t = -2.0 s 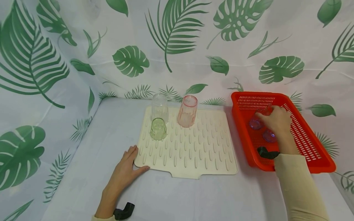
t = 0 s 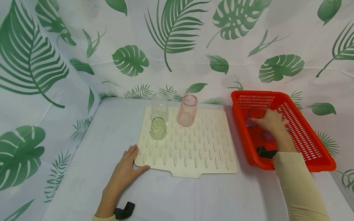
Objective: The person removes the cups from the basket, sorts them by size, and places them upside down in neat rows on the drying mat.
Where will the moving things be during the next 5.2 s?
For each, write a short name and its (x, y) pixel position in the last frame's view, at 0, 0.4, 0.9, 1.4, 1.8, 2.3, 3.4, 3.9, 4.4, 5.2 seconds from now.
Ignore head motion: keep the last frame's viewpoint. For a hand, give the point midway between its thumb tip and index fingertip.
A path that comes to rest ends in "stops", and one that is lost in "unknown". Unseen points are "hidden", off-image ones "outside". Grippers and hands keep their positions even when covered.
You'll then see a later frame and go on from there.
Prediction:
short blue transparent cup: (254, 118) (254, 118) (257, 118) (261, 113) (265, 109) (262, 108) (238, 124) (233, 127) (226, 129) (217, 131)
right hand: (263, 116) (262, 118) (265, 117) (269, 111) (272, 105) (271, 104) (246, 122) (241, 125) (234, 128) (225, 130)

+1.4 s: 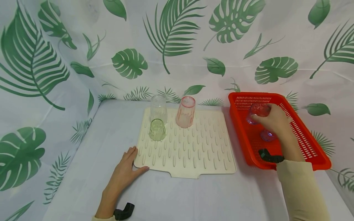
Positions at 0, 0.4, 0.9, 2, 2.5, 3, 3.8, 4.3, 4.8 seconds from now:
short blue transparent cup: (257, 114) (260, 110) (258, 109) (234, 124) (229, 127) (223, 129) (214, 131) (206, 134) (198, 139)
right hand: (265, 111) (267, 106) (266, 104) (243, 122) (237, 125) (231, 128) (222, 130) (214, 134) (206, 139)

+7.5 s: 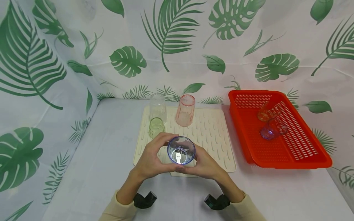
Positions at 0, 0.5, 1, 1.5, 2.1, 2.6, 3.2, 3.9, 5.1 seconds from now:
short blue transparent cup: (181, 150) (180, 148) (188, 147) (195, 145) (194, 133) (192, 127) (187, 129) (185, 130) (185, 131)
left hand: (187, 151) (181, 148) (181, 150) (172, 145) (159, 152) (153, 155) (152, 156) (150, 158) unknown
right hand: (181, 156) (189, 153) (199, 146) (204, 140) (202, 129) (199, 124) (193, 125) (191, 127) (191, 127)

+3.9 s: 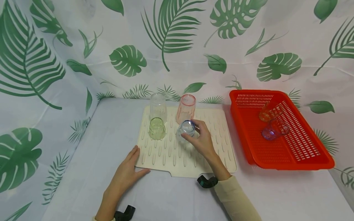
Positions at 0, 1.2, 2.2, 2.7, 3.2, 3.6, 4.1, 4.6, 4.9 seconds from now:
right hand: (192, 127) (191, 127) (195, 126) (201, 122) (206, 120) (212, 118) (224, 116) (237, 111) (244, 110)

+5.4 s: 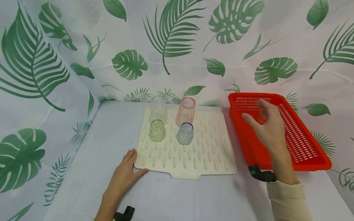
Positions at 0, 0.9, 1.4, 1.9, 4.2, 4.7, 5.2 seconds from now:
right hand: (257, 107) (274, 105) (280, 107) (280, 111) unknown

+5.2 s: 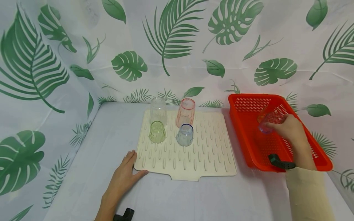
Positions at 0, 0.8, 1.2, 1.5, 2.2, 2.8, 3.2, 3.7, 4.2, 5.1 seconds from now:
tall blue transparent cup: hidden (275, 117) (274, 117) (271, 119) (257, 123) (244, 126) (237, 127) (231, 129) (222, 132) (203, 139)

